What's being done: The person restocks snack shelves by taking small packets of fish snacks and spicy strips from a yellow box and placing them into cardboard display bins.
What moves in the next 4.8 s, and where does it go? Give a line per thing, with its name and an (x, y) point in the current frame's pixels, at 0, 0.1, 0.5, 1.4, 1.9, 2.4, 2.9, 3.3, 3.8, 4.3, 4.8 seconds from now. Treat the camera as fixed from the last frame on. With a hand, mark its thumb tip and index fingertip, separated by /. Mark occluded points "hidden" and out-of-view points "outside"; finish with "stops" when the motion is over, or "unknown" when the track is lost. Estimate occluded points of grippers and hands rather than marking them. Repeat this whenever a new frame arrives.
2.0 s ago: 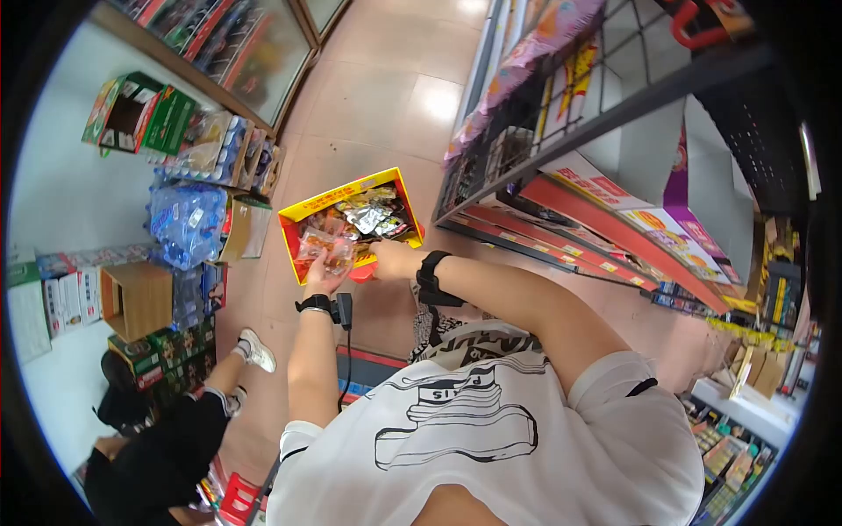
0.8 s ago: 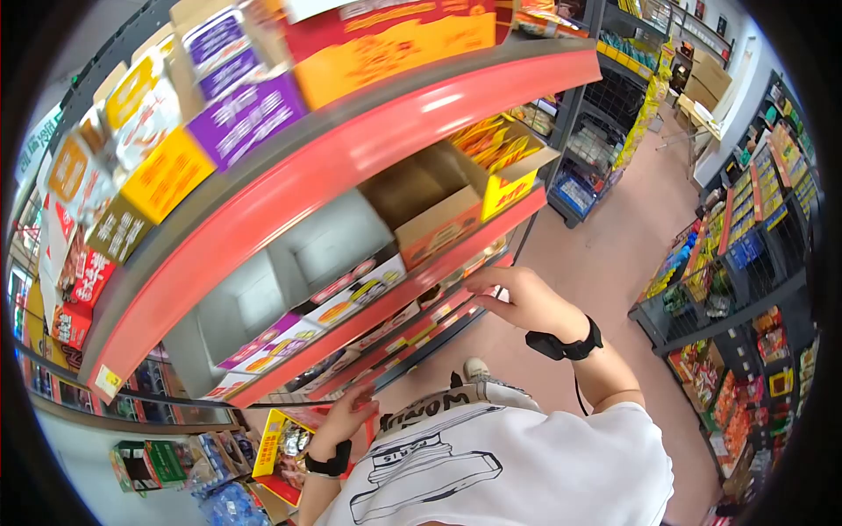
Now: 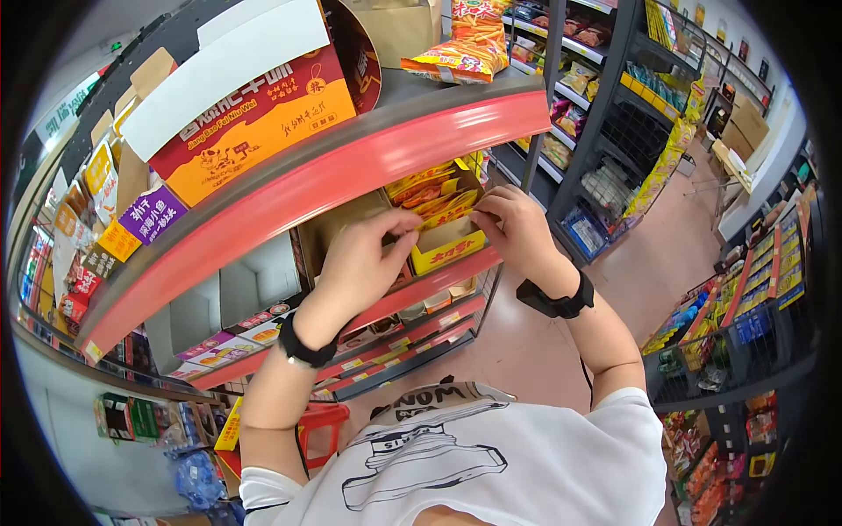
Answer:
bunch of yellow-orange spicy strip packets: (450, 210) (449, 212) (448, 212) (436, 217) (437, 216) (480, 203) (536, 224) (535, 228) (534, 233) (537, 241) (356, 334)
bunch of yellow-orange spicy strip packets: hidden hidden hidden hidden (436, 192) (437, 188) (458, 196) (457, 199) (451, 190) (433, 226) (261, 400)
left hand: (411, 238)/(414, 223) (418, 223)/(415, 214) (425, 225)/(418, 220) (409, 217)/(413, 213) (414, 211)/(413, 207) (424, 214)/(422, 204) (435, 223)/(440, 213) (433, 218)/(430, 213) (427, 167)/(421, 158) (384, 229)/(389, 218) (242, 410)/(234, 410)
right hand: (479, 218)/(480, 210) (475, 212)/(475, 199) (468, 209)/(460, 194) (460, 212)/(458, 206) (464, 206)/(466, 202) (534, 195)/(536, 191) (588, 221)/(588, 218) unknown

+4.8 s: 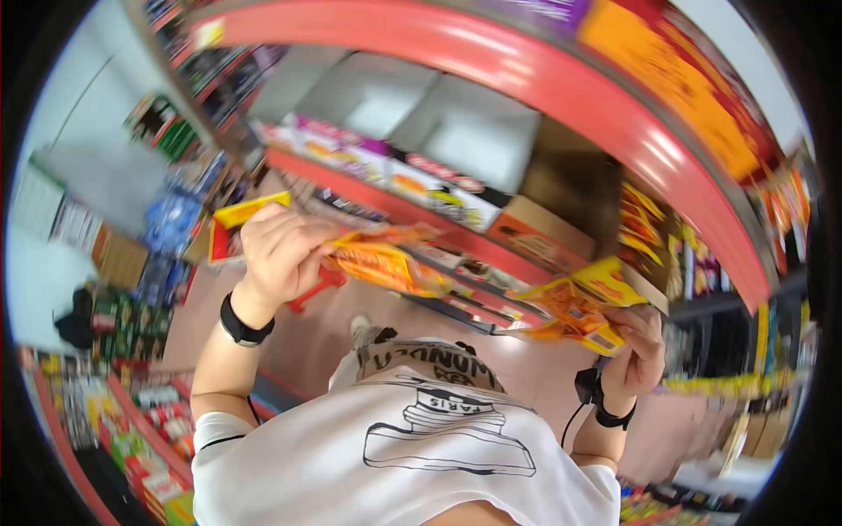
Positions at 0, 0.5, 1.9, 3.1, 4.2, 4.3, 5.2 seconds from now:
bunch of yellow-orange spicy strip packets: (574, 310) (254, 239) (245, 208) (269, 236) stops
bunch of yellow-orange spicy strip packets: (388, 260) (191, 257) (249, 222) (254, 235) stops
left hand: (334, 240)/(330, 234) (173, 264)/(174, 268) (252, 229)/(251, 231) (320, 280)/(332, 272) (488, 283)/(510, 277) (515, 283)/(536, 276) (624, 254)/(629, 234)
right hand: (625, 330)/(628, 331) (304, 239)/(302, 234) (254, 234)/(263, 227) (410, 335)/(415, 327) (658, 338)/(667, 326) (674, 316)/(682, 307) (643, 275)/(654, 270)

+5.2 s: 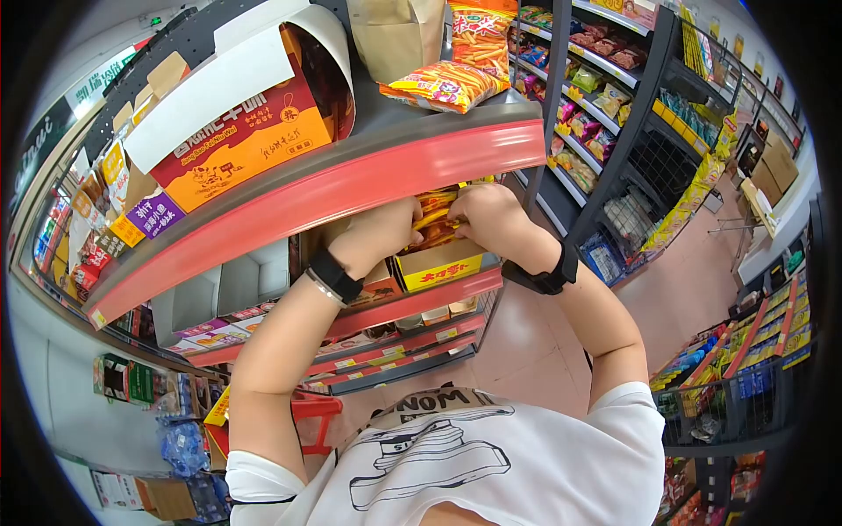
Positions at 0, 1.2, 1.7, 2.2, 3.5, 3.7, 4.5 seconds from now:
bunch of yellow-orange spicy strip packets: (433, 210) (419, 217) (367, 226) (254, 405) (220, 417) (226, 409) (234, 409)
bunch of yellow-orange spicy strip packets: (441, 230) (443, 217) (461, 262) (356, 384) (258, 409) (251, 411) (236, 401)
left hand: (422, 238)/(417, 218) (393, 180)/(388, 170) (321, 257)/(320, 248) (248, 434)/(245, 433) (217, 428)/(220, 431) (220, 416)/(225, 418) (242, 419)/(244, 417)
right hand: (460, 233)/(464, 219) (470, 203)/(461, 187) (520, 235)/(518, 226) (355, 352)/(345, 353) (246, 402)/(249, 400) (238, 404)/(241, 401) (231, 397)/(234, 396)

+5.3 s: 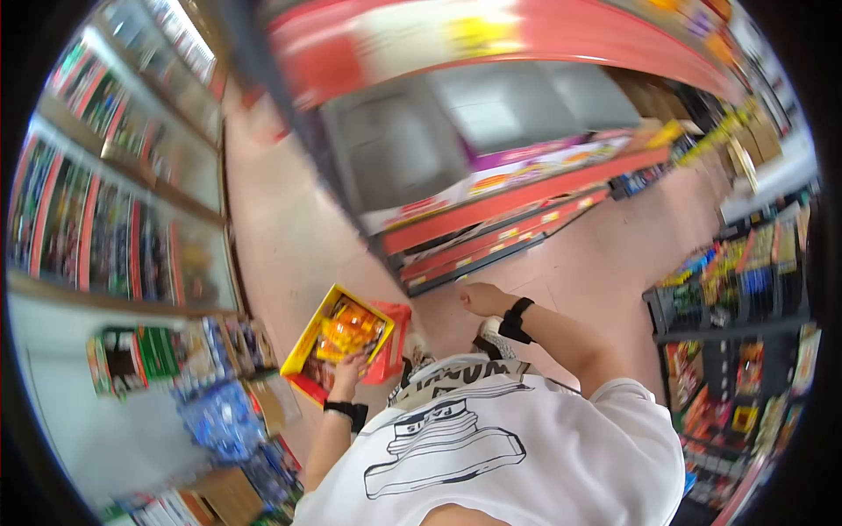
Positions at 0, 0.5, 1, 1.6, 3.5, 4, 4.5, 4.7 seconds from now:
bunch of yellow-orange spicy strip packets: hidden hidden hidden hidden hidden hidden (693, 105) (712, 111)
left hand: (364, 356)/(365, 350) (519, 287)/(515, 276) (651, 236)/(649, 220) (673, 190)/(673, 177) unknown
right hand: (463, 306)/(463, 298) (602, 298)/(601, 292) (678, 208)/(677, 195) (695, 126)/(697, 119) (669, 86)/(663, 84) (678, 90)/(674, 83) (703, 110)/(704, 105) (713, 117)/(716, 116)

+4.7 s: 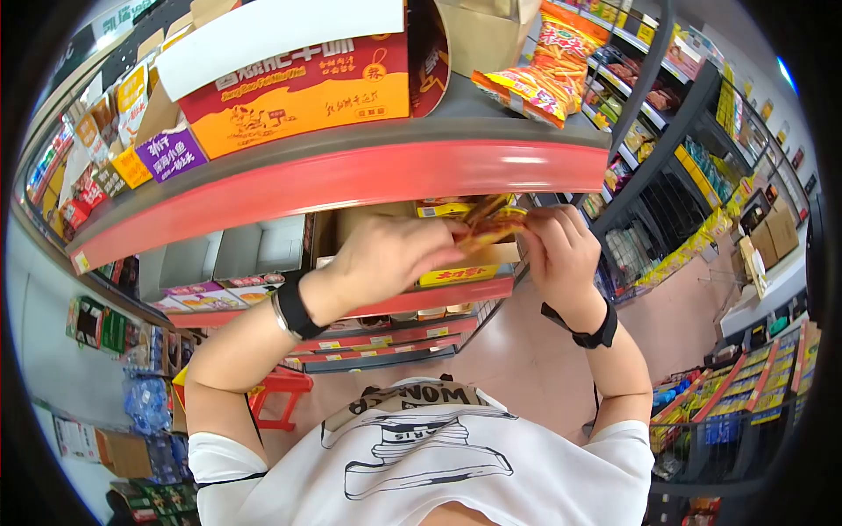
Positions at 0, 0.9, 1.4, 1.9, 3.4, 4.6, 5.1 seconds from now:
bunch of yellow-orange spicy strip packets: (482, 221) (224, 427) (206, 446) (192, 392) (201, 378) hidden hidden
bunch of yellow-orange spicy strip packets: (504, 225) (253, 403) (222, 392) (212, 379) (204, 365) hidden hidden
left hand: (453, 261)/(445, 243) (222, 436)/(221, 440) (196, 447)/(203, 452) (193, 402)/(197, 405) (201, 395)/(205, 395) (302, 406)/(317, 386) (298, 363)/(318, 349)
right hand: (526, 229)/(532, 225) (278, 390)/(278, 385) (232, 387)/(234, 383) (214, 376)/(218, 372) (219, 377)/(224, 376) (441, 395)/(444, 383) (489, 273)/(486, 251)

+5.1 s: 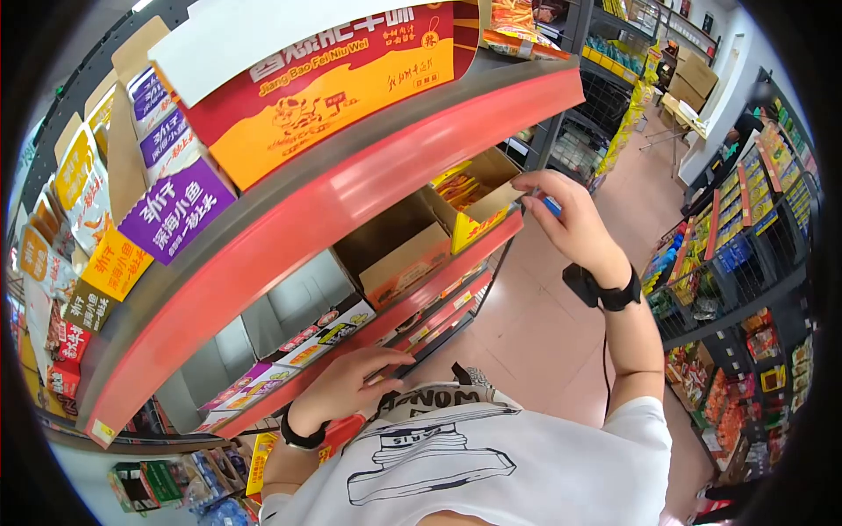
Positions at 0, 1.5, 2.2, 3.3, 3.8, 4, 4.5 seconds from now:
yellow-edged clear spicy strip packets: hidden hidden (458, 182) (450, 199) (418, 272) (413, 278) (405, 297)
yellow-orange spicy strip packets: hidden hidden hidden hidden (453, 197) (448, 195) (476, 159)
left hand: (398, 386)/(408, 361) (447, 196)/(444, 188) (447, 156)/(442, 147) (410, 186)/(405, 170) (386, 306)/(389, 276) (381, 313)/(381, 285) (380, 336)/(374, 311)
right hand: (534, 199)/(524, 182) (511, 215)/(512, 211) (507, 212)/(507, 206) (469, 179)/(462, 179) (447, 166)/(430, 159) (449, 162)/(434, 160) (507, 165)/(475, 144)

